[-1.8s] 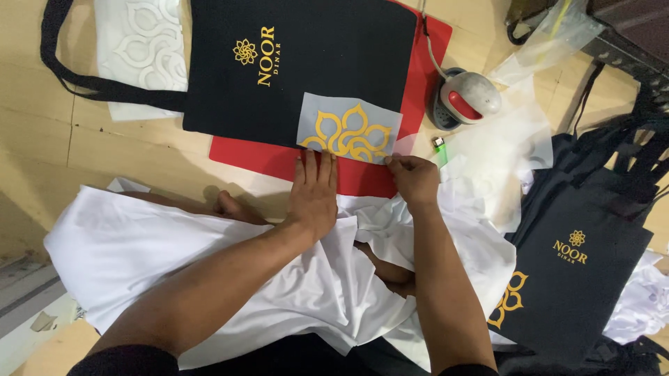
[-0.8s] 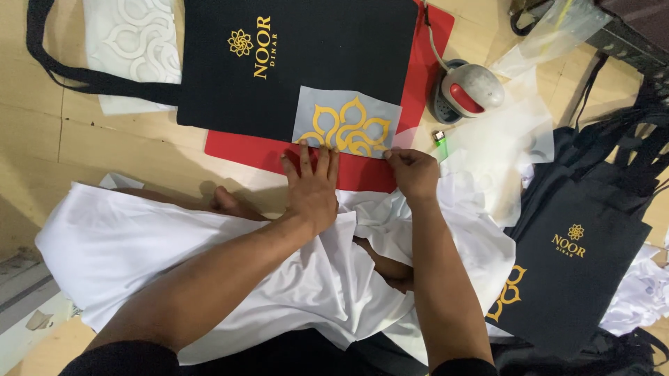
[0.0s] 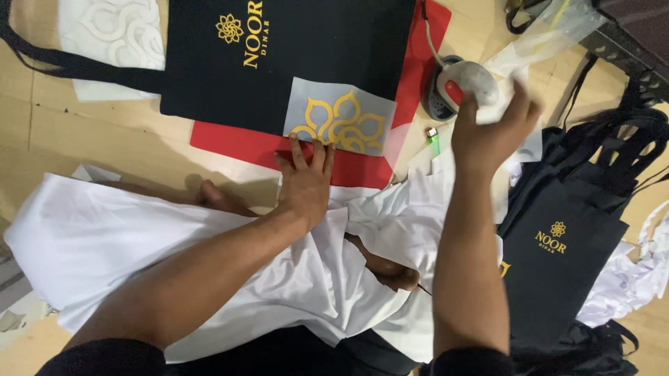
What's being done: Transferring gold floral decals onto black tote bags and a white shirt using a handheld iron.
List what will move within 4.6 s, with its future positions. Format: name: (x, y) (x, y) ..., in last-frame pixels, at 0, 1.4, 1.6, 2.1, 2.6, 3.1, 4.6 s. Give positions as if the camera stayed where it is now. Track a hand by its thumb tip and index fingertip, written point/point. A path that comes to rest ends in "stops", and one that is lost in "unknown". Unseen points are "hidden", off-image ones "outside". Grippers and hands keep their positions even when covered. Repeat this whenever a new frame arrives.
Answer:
small white and red handheld iron: (468, 87) (370, 139) (370, 140) (372, 142) (374, 144) (377, 142) (341, 136)
left hand: (313, 193)/(327, 143) (310, 197)/(319, 147) (310, 196)/(311, 152) (307, 192)/(304, 145) (309, 188)/(303, 143) (303, 191)/(299, 143) (296, 185)/(285, 138)
right hand: (469, 96)/(508, 85) (371, 130)/(371, 128) (370, 131)/(372, 130) (372, 132)/(375, 132) (373, 132)/(376, 132) (375, 132)/(378, 133) (336, 124)/(346, 123)

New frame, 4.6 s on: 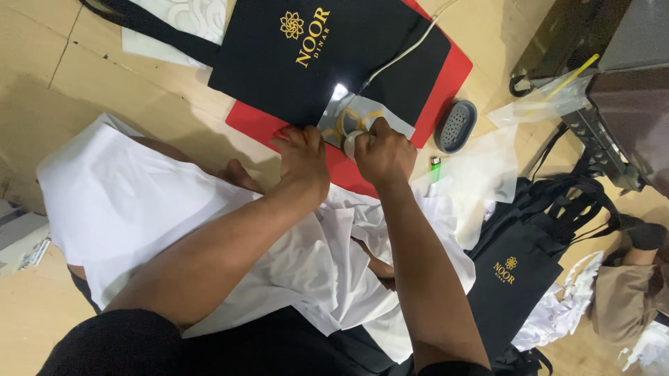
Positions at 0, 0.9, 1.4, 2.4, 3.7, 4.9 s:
small white and red handheld iron: (365, 146) (365, 137) (349, 138) (337, 135) (375, 151) (395, 162)
left hand: (309, 179)/(310, 132) (305, 180)/(309, 134) (310, 165)/(312, 126) (303, 162)/(304, 137) (334, 172)/(340, 144) (339, 171)/(352, 137)
right hand: (367, 134)/(373, 136) (376, 125)/(375, 131) (353, 124)/(358, 129) (335, 120)/(344, 125) (377, 140)/(382, 140) (407, 148)/(407, 153)

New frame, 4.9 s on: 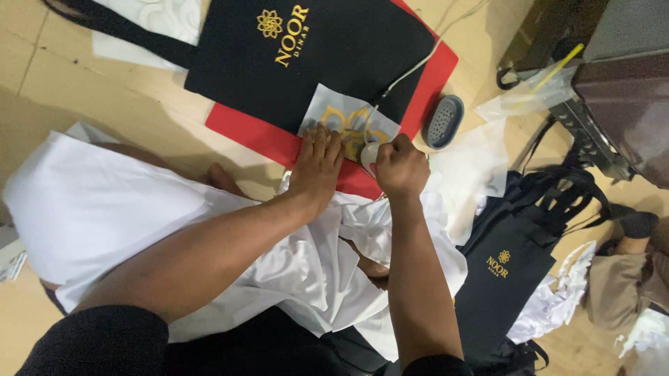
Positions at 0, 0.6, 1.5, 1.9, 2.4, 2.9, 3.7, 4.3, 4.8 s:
small white and red handheld iron: (379, 158) (384, 126) (380, 118) (381, 118) (363, 97) (360, 95) (347, 101) (335, 100) (340, 106)
left hand: (322, 170)/(334, 134) (327, 160)/(330, 131) (323, 168)/(325, 145) (328, 168)/(327, 151) (319, 169)/(320, 142) (314, 181)/(318, 160) (313, 180)/(329, 139) (305, 178)/(300, 139) (308, 121)/(304, 113)
right hand: (390, 144)/(392, 148) (398, 107)/(398, 115) (395, 100)/(394, 109) (396, 101)/(393, 110) (376, 75)/(377, 84) (373, 76)/(376, 85) (357, 88)/(362, 93) (341, 81)/(345, 90) (337, 74)/(349, 93)

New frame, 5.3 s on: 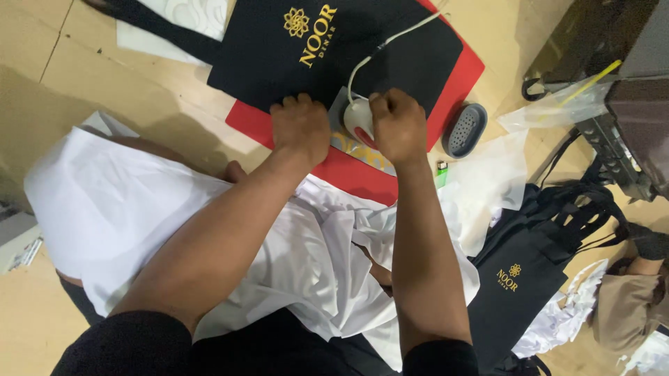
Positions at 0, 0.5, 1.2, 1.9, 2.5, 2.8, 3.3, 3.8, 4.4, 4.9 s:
small white and red handheld iron: (364, 121) (352, 130) (352, 129) (395, 149) (391, 149) (413, 150) (411, 147) (412, 148) (411, 148) (403, 165)
left hand: (315, 126)/(310, 117) (316, 132)/(309, 116) (317, 127)/(310, 116) (328, 136)/(323, 110) (358, 142)/(360, 102) (357, 145)/(367, 100) (382, 151)/(390, 114) (343, 138)/(350, 106) (343, 136)/(346, 98) (345, 136)/(348, 96)
right hand: (370, 103)/(377, 105) (357, 110)/(360, 125) (359, 109)/(360, 124) (406, 123)/(408, 134) (408, 127)/(405, 136) (431, 128)/(427, 139) (431, 127)/(426, 139) (432, 129)/(426, 141) (429, 127)/(425, 140) (420, 144)/(418, 154)

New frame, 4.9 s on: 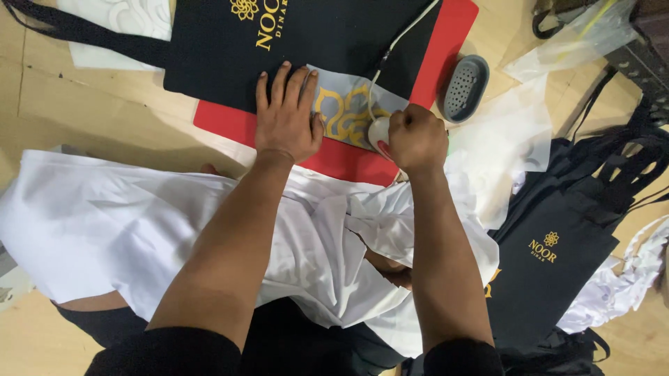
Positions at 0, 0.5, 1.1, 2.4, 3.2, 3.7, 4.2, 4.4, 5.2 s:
small white and red handheld iron: (387, 137) (385, 139) (363, 131) (352, 97) (394, 113) (388, 132) (347, 123) (335, 100) (320, 73)
left hand: (319, 115)/(312, 70) (314, 111)/(308, 70) (313, 110)/(306, 68) (315, 107)/(307, 67) (316, 108)/(307, 67) (315, 105)/(305, 65) (311, 108)/(302, 65) (309, 109)/(301, 67) (307, 110)/(292, 59)
right hand: (401, 109)/(404, 121) (397, 110)/(400, 126) (369, 106)/(374, 121) (362, 66)/(368, 84) (414, 79)/(415, 91) (405, 108)/(404, 122) (346, 103)/(357, 114) (340, 73)/(343, 88) (323, 31)/(329, 50)

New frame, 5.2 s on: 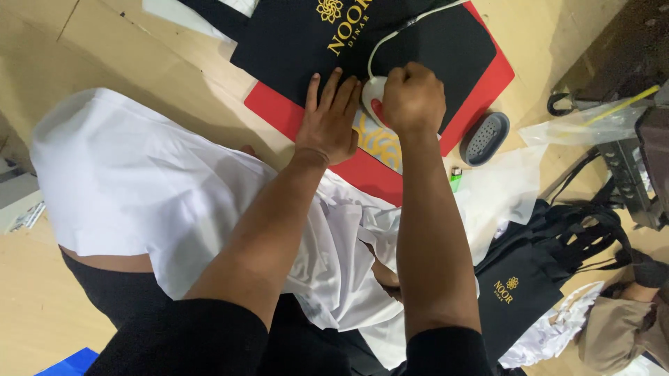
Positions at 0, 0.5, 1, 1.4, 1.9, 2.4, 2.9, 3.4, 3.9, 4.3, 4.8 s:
small white and red handheld iron: (382, 101) (374, 141) (361, 150) (372, 139) (412, 154) (372, 108) (409, 148) (523, 156) stops
left hand: (353, 128)/(356, 81) (353, 139)/(346, 132) (321, 149)/(320, 140) (324, 159)/(331, 134) (325, 155)/(337, 127) (324, 154)/(333, 127) (320, 156)/(333, 126) (322, 156)/(335, 127) (329, 152)/(339, 125) (336, 147)/(329, 139) (324, 151)/(324, 138)
right hand: (401, 70)/(396, 85) (377, 114)/(380, 126) (363, 135)/(367, 142) (382, 120)/(383, 130) (429, 135)/(425, 143) (390, 81)/(386, 98) (422, 134)/(427, 140) (558, 138)/(545, 144) (384, 119)/(426, 102) (339, 136)/(375, 97) (401, 146)/(440, 141)

